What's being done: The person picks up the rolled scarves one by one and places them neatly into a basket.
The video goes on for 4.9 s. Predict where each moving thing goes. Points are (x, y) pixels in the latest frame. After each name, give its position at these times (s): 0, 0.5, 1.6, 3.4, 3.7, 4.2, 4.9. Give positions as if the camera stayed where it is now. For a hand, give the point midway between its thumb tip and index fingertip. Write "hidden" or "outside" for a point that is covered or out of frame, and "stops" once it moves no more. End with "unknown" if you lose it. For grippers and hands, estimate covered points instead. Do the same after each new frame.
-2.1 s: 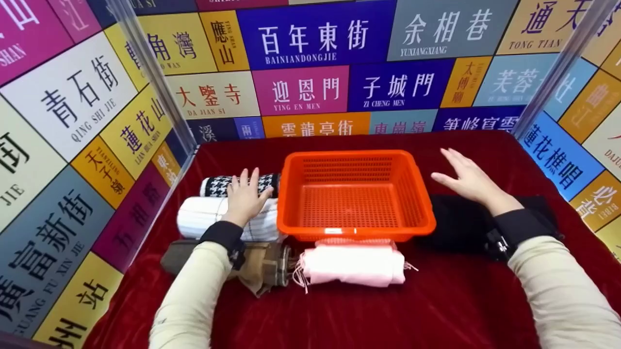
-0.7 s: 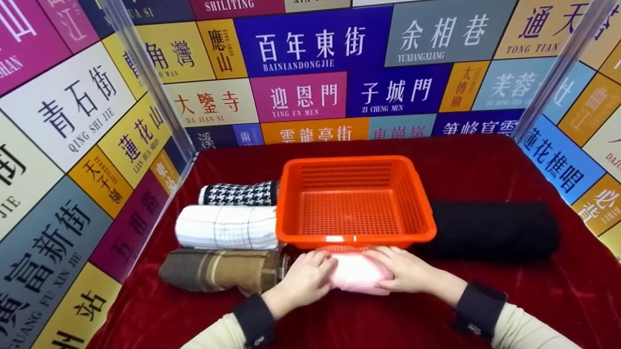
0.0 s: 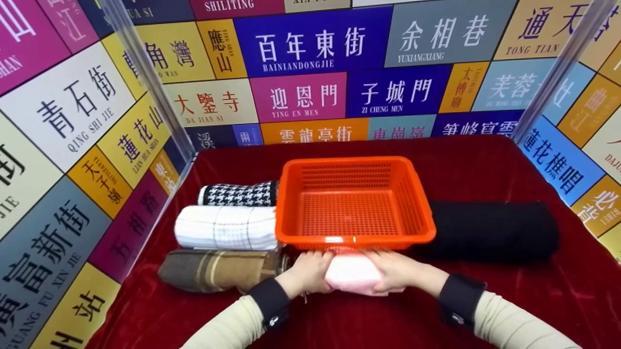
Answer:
pink rolled scarf: (352, 270) (352, 267) (354, 215) (347, 194) stops
left hand: (338, 268) (336, 263) (337, 209) (345, 190) (338, 181) (328, 160) (327, 257)
right hand: (371, 265) (376, 263) (382, 209) (369, 187) (370, 163) (435, 140) (484, 219)

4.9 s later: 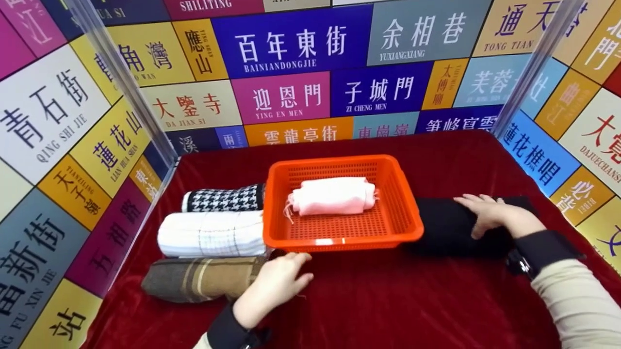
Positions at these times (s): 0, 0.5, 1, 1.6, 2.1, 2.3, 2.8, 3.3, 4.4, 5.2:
black rolled scarf: (470, 226) (468, 226) (481, 217) (470, 199) (385, 243) (382, 246) (370, 252) (361, 277) (360, 300) (360, 296)
left hand: (316, 260) (313, 265) (310, 259) (315, 233) (327, 222) (331, 220) (341, 241) (331, 268) (319, 288) (320, 287)
right hand: (469, 213) (468, 215) (478, 202) (469, 180) (395, 219) (389, 223) (376, 236) (367, 276) (407, 280) (408, 274)

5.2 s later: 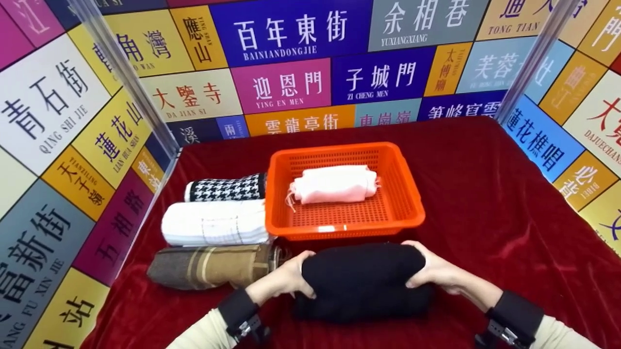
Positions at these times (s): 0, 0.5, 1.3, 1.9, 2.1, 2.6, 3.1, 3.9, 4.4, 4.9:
black rolled scarf: (362, 280) (361, 265) (349, 190) (342, 204) stops
brown plaid rolled scarf: (212, 267) (212, 267) (212, 267) (212, 267) (212, 267) (212, 267) (212, 267) (216, 264) (227, 258) (317, 265)
left hand: (323, 273) (310, 257) (306, 185) (304, 205) (304, 208) (304, 207) (264, 244) (253, 253) (266, 244) (348, 252)
right hand: (410, 260) (413, 242) (396, 179) (387, 199) (385, 201) (388, 197) (452, 195) (451, 208) (457, 207) (395, 232)

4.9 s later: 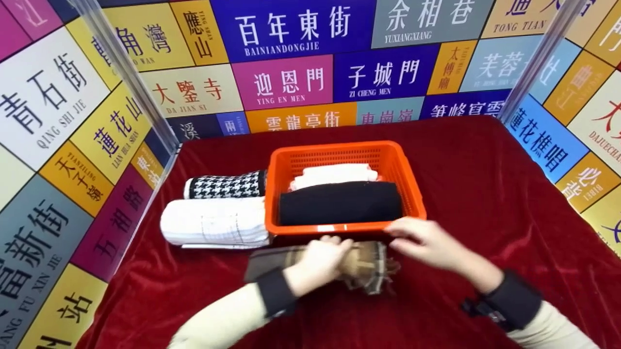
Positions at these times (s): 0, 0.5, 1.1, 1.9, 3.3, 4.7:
brown plaid rolled scarf: (316, 265) (333, 262) (335, 263) (335, 259) (343, 148) (339, 172)
left hand: (348, 252) (362, 252) (304, 256) (301, 249) (309, 150) (313, 166)
right hand: (396, 233) (374, 251) (372, 252) (376, 250) (389, 139) (376, 160)

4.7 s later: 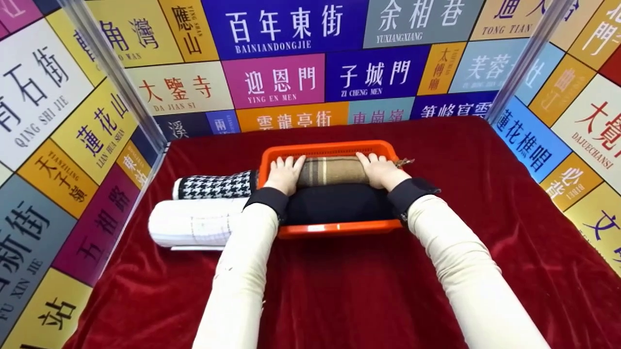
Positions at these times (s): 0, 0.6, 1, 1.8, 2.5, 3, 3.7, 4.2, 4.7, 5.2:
white checked rolled scarf: (202, 224) (202, 224) (202, 224) (208, 225) (208, 226) (198, 225) (234, 226) (308, 286) (335, 269) (341, 270)
left hand: (306, 166) (305, 147) (264, 185) (236, 211) (239, 212) (227, 205) (269, 219) (325, 274) (355, 254) (374, 258)
right hand: (368, 160) (386, 133) (409, 210) (424, 242) (418, 242) (414, 243) (412, 245) (395, 245) (391, 247) (383, 239)

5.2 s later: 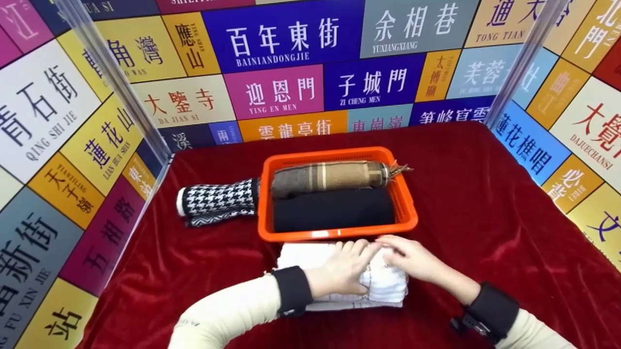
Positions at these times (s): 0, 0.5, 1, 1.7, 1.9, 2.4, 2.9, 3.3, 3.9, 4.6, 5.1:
white checked rolled scarf: (342, 274) (342, 277) (343, 283) (342, 284) (343, 283) (343, 252) (342, 171) (328, 164) (326, 167) stops
left hand: (375, 263) (307, 258) (301, 274) (309, 277) (308, 277) (300, 245) (300, 171) (297, 160) (301, 166) (303, 166) (305, 173)
right hand: (384, 244) (386, 260) (391, 267) (393, 272) (396, 271) (404, 237) (406, 159) (384, 150) (372, 156) (367, 159) (363, 165)

